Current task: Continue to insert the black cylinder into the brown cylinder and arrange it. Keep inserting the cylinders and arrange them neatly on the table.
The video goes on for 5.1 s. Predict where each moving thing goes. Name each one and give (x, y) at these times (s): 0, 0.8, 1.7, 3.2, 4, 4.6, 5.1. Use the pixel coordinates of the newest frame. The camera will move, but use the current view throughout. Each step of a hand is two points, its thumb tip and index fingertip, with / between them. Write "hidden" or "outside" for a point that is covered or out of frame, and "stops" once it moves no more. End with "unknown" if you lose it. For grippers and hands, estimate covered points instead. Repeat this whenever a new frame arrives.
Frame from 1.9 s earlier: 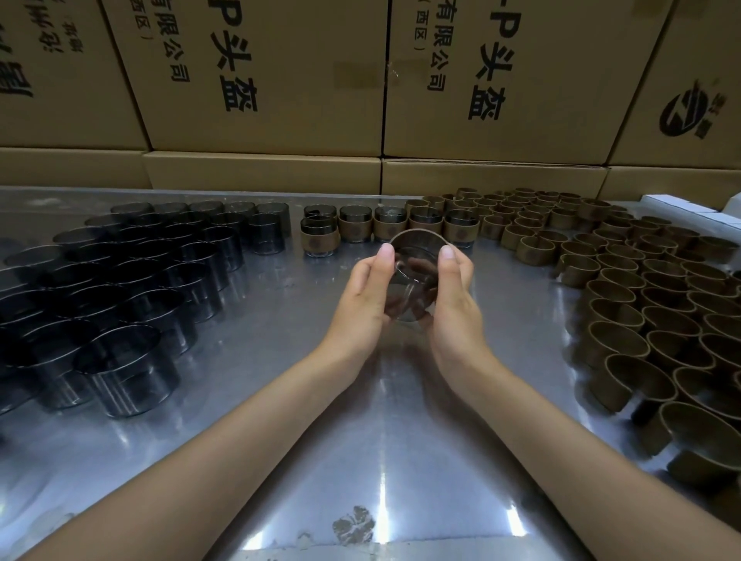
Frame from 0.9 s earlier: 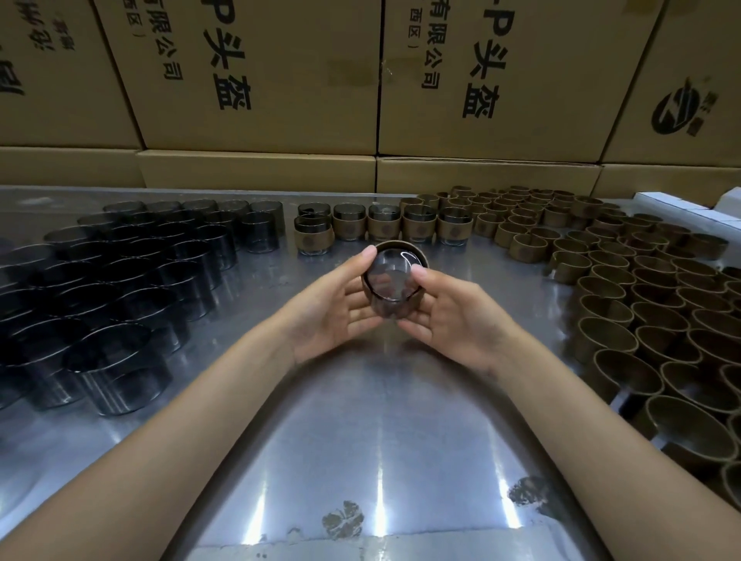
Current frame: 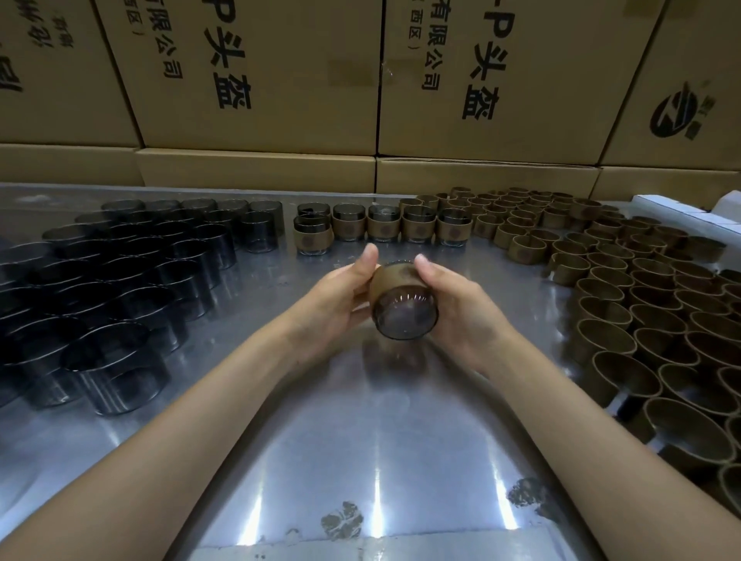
smoky black glass cylinder: (404, 305) (368, 264) (354, 234) stops
brown cylinder sleeve: (399, 283) (370, 269) (357, 237) stops
smoky black glass cylinder: (257, 231) (257, 231) (257, 231) (364, 283) (406, 299) stops
brown cylinder sleeve: (599, 294) (599, 294) (599, 294) (599, 294) (599, 294) (535, 281) (457, 265)
left hand: (387, 241)/(412, 286) (373, 272)/(360, 249) (353, 237)/(345, 215) (339, 262)/(355, 272) (375, 298)/(396, 278) stops
right hand: (410, 253)/(380, 275) (379, 293)/(388, 266) (377, 298)/(388, 270) (371, 302)/(384, 267) (418, 265)/(443, 253) (504, 296)/(530, 292) (457, 265)/(459, 246)

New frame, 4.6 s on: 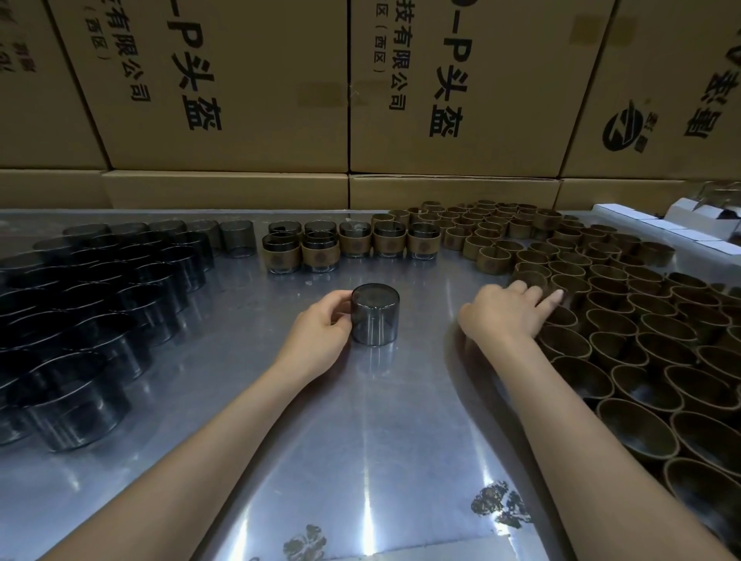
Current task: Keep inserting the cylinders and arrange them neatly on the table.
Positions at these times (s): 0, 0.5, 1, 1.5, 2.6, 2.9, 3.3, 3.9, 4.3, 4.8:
smoky black glass cylinder: (375, 315) (374, 313) (375, 315) (375, 315) (375, 315) (375, 315) (373, 308) (380, 291) (386, 287) (372, 291)
brown cylinder sleeve: (492, 292) (413, 280) (347, 266) (347, 266) (376, 251) (382, 277) (371, 286) (379, 271) (385, 272) (369, 281)
left hand: (344, 313)/(363, 293) (343, 314)/(364, 294) (323, 304)/(351, 285) (339, 290)/(343, 269) (351, 275)/(367, 241) (374, 286)/(360, 257) (359, 282)/(378, 289) (357, 267)/(382, 282) (366, 270)/(375, 263) (351, 269)/(367, 284)
right hand: (470, 306)/(496, 301) (423, 279)/(424, 260) (407, 299)/(403, 282) (403, 302)/(403, 286) (389, 249)/(386, 221) (410, 265)/(388, 265) (393, 274)/(380, 279) (409, 258)/(381, 270) (409, 262)/(383, 267) (392, 271)/(364, 287)

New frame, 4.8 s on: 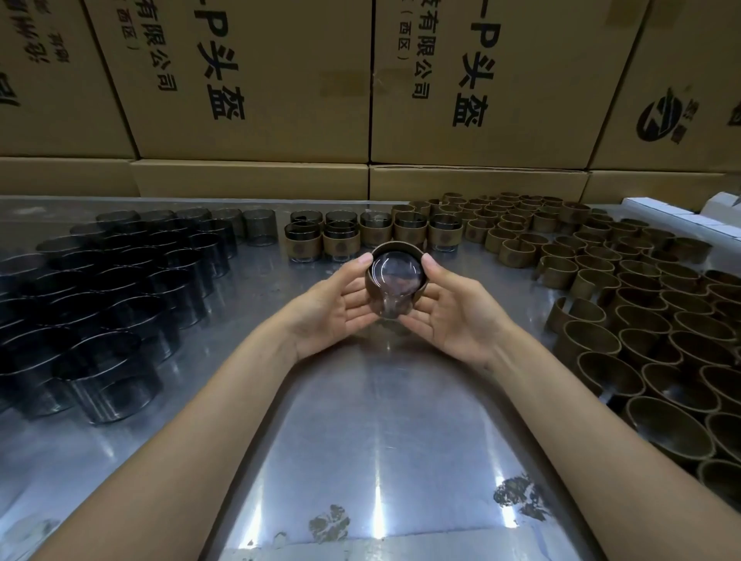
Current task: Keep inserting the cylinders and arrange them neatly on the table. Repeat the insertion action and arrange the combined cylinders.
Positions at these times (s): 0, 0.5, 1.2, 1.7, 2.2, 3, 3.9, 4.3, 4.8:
smoky black glass cylinder: (395, 281) (405, 280) (387, 301) (400, 302) (413, 316) (378, 295) (375, 239) stops
brown cylinder sleeve: (396, 270) (405, 276) (387, 307) (398, 297) (413, 305) (378, 299) (375, 244) stops
left hand: (376, 258)/(390, 273) (378, 275)/(404, 278) (375, 255)/(385, 291) (426, 311)/(395, 301) (384, 241)/(409, 305) (354, 242)/(375, 270) (284, 249)/(279, 229) (285, 249)/(280, 227) (277, 249)/(279, 233)
right hand: (417, 261)/(387, 277) (449, 267)/(397, 270) (391, 283)/(389, 286) (410, 252)/(408, 284) (423, 233)/(430, 290) (373, 299)/(388, 293) (379, 249)/(402, 247) (378, 249)/(403, 253) (399, 243)/(407, 251)

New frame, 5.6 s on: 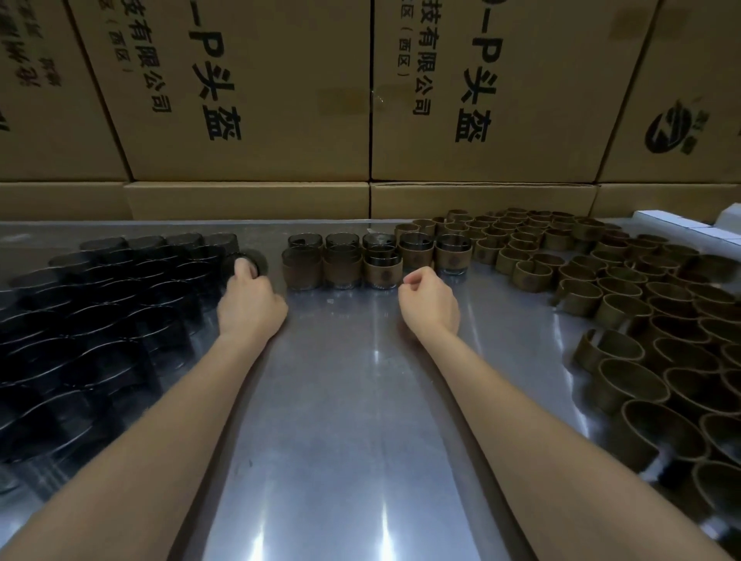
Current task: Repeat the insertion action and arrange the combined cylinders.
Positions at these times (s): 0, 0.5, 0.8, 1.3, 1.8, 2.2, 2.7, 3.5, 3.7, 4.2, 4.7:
smoky black glass cylinder: (247, 267) (340, 327) (387, 344) (406, 361) (410, 374) (410, 374) (410, 374) (410, 374) (403, 359) (409, 358) (397, 336)
brown cylinder sleeve: (608, 353) (608, 353) (608, 353) (608, 353) (608, 353) (532, 343) (426, 330) (396, 321) (399, 324) (405, 320) (395, 304)
left hand: (271, 291)/(262, 293) (350, 343)/(364, 325) (339, 299)/(391, 323) (389, 351)/(389, 321) (377, 341)/(389, 329) (376, 337)/(387, 331) (426, 353)/(426, 276) (364, 300)/(396, 298) (375, 309)/(394, 302) (394, 313)/(412, 303) (367, 290)/(399, 301)
right hand: (408, 281)/(408, 278) (385, 349)/(392, 322) (379, 357)/(387, 314) (388, 368)/(397, 304) (506, 337)/(542, 303) (496, 346)/(491, 308) (406, 324)/(429, 223) (382, 341)/(372, 297) (406, 323)/(389, 304) (421, 307)/(406, 309) (410, 296)/(405, 299)

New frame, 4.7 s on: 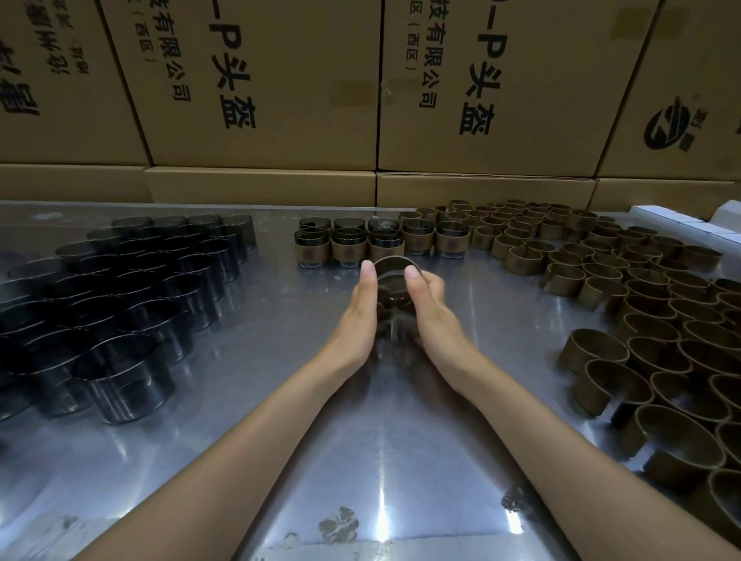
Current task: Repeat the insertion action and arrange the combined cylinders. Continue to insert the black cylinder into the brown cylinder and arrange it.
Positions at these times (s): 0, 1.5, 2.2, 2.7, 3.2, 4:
smoky black glass cylinder: (395, 295) (412, 301) (396, 319) (419, 289) (432, 255) (420, 250)
brown cylinder sleeve: (395, 278) (410, 298) (396, 322) (418, 296) (433, 262) (422, 257)
left hand: (370, 258)/(399, 274) (378, 290)/(417, 292) (369, 258)/(379, 311) (331, 273)/(339, 260) (309, 268)/(295, 239) (312, 267)/(298, 240)
right hand: (407, 266)/(404, 271) (443, 279)/(405, 286) (396, 302)/(403, 311) (405, 293)/(435, 261) (418, 259)/(454, 258) (411, 260)/(446, 263)

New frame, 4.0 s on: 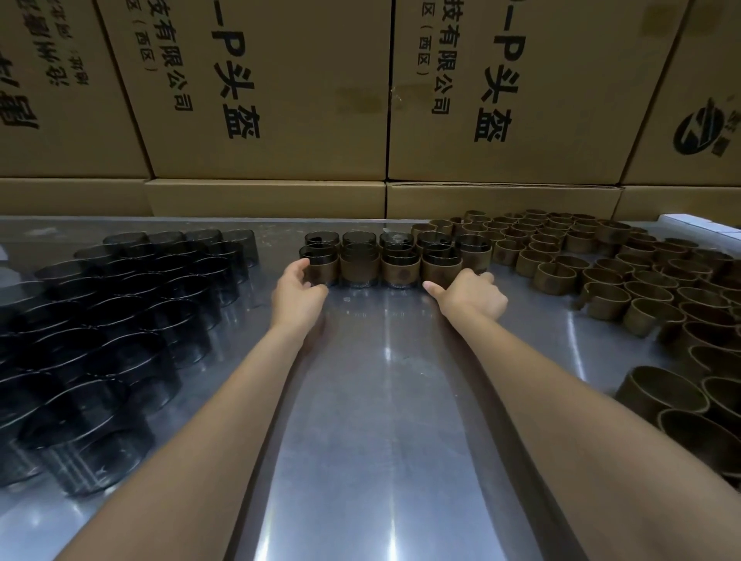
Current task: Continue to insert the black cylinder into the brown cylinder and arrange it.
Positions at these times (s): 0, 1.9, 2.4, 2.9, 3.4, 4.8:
smoky black glass cylinder: (87, 436) (403, 330) (413, 359) (418, 369) (418, 370) (425, 364)
brown cylinder sleeve: (660, 396) (660, 396) (660, 396) (660, 396) hidden (431, 331)
left hand: (319, 288)/(303, 257) (427, 372)/(407, 312) (446, 395)/(413, 352) (460, 412)/(414, 357) (457, 407)/(417, 357) (440, 336)/(413, 306)
right hand: (428, 279)/(468, 281) (435, 330)/(439, 357) (447, 333)/(440, 380) (547, 347)/(566, 331) (512, 372)/(493, 331) (451, 320)/(430, 311)

